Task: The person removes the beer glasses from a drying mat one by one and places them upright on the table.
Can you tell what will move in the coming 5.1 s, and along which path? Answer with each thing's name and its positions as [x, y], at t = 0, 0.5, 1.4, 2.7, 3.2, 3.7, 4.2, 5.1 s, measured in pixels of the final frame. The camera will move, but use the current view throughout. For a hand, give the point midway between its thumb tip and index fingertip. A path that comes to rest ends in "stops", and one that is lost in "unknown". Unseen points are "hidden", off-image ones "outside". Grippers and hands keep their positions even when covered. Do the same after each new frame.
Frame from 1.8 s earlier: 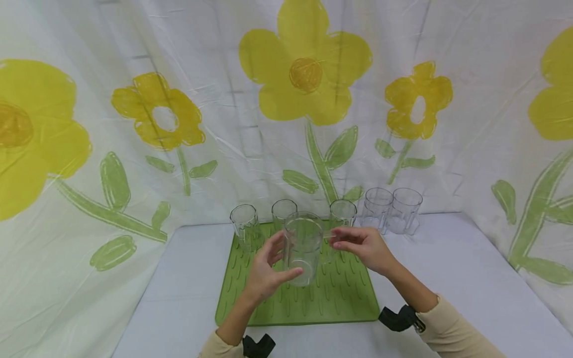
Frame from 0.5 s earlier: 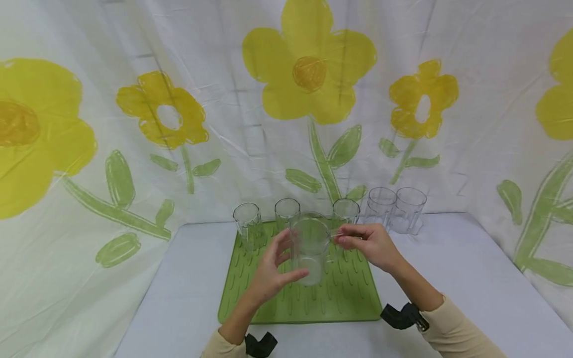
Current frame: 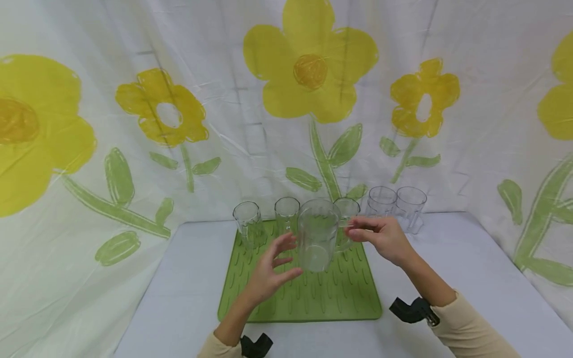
clear glass beer mug: [317, 236] [330, 221] [358, 197] [387, 180] [402, 173] [419, 168] [439, 167] [460, 184]
left hand: [294, 251] [285, 259] [265, 272] [230, 299] stops
right hand: [345, 230] [358, 220] [387, 201] [412, 187] [425, 183] [443, 180] [462, 179] [477, 197]

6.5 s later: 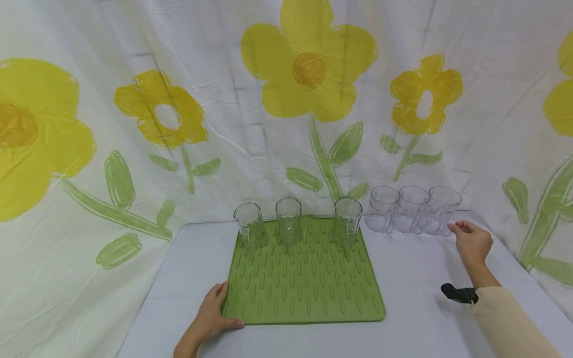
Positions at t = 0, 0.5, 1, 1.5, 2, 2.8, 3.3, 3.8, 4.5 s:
right hand: [451, 224] [452, 226] [459, 222] [422, 232] [374, 233] [343, 237] [349, 236] [363, 233] [363, 231]

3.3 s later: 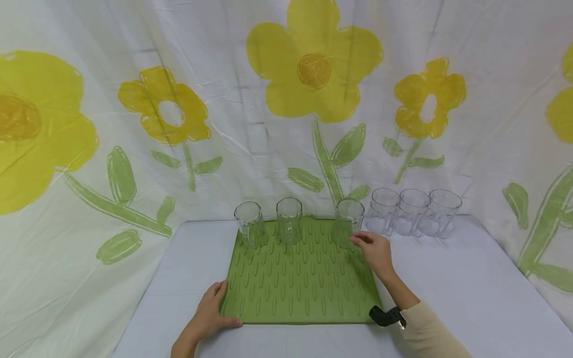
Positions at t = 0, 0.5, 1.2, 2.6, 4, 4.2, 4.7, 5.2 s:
clear glass beer mug: [347, 223] [352, 225] [348, 225] [333, 222] [329, 233] [328, 233] [327, 233] [325, 228]
right hand: [349, 237] [363, 235] [363, 233] [357, 231] [354, 238] stops

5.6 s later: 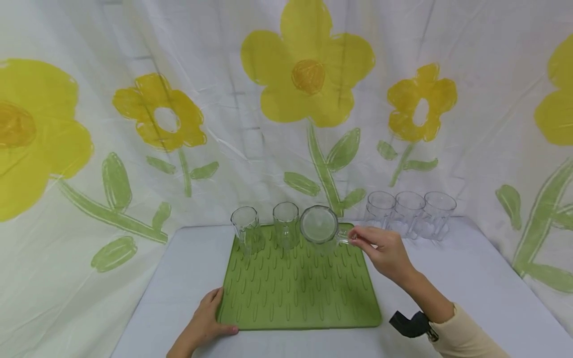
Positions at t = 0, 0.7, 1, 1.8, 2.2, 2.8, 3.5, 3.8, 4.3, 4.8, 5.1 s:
clear glass beer mug: [320, 229] [317, 226] [316, 229] [315, 236] [311, 241] [306, 247] [303, 252] [303, 250] stops
left hand: [226, 309] [226, 300] [232, 285] [257, 246] [274, 236] [288, 235] [296, 242] stops
right hand: [347, 240] [346, 239] [346, 241] [343, 246] [340, 253] [333, 260] [330, 266] [329, 265] stops

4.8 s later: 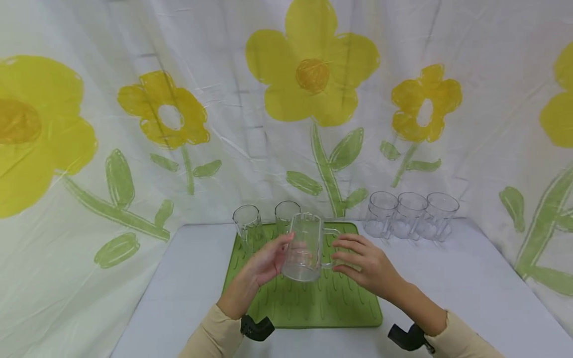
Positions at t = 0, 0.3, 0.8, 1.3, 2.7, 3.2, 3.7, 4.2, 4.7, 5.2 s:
clear glass beer mug: [304, 247] [302, 245] [301, 247] [303, 253] [307, 268] [308, 269] [309, 273] [312, 274] [313, 274] [319, 268]
left hand: [295, 238] [294, 240] [296, 244] [296, 249] [299, 269] [300, 273] stops
right hand: [328, 266] [327, 262] [331, 253] [335, 242] [336, 249] [333, 255] [334, 260] [336, 263] [337, 263] [346, 260]

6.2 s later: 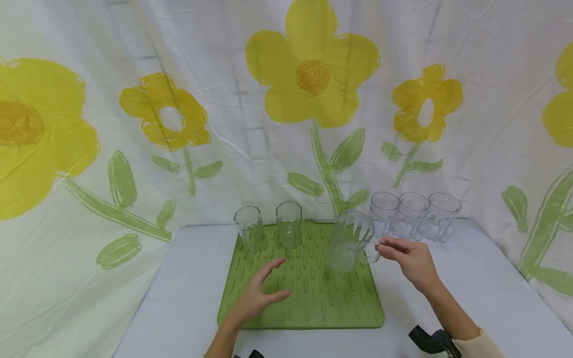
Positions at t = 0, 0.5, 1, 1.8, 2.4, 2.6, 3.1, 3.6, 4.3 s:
clear glass beer mug: [349, 241] [364, 233] [381, 234] [396, 241] [401, 246] stops
left hand: [284, 275] [271, 276] [254, 279] [233, 292] [227, 305] [227, 307] stops
right hand: [376, 246] [389, 241] [403, 242] [418, 252] [422, 258] [422, 259] [420, 260] [419, 260] [421, 249]

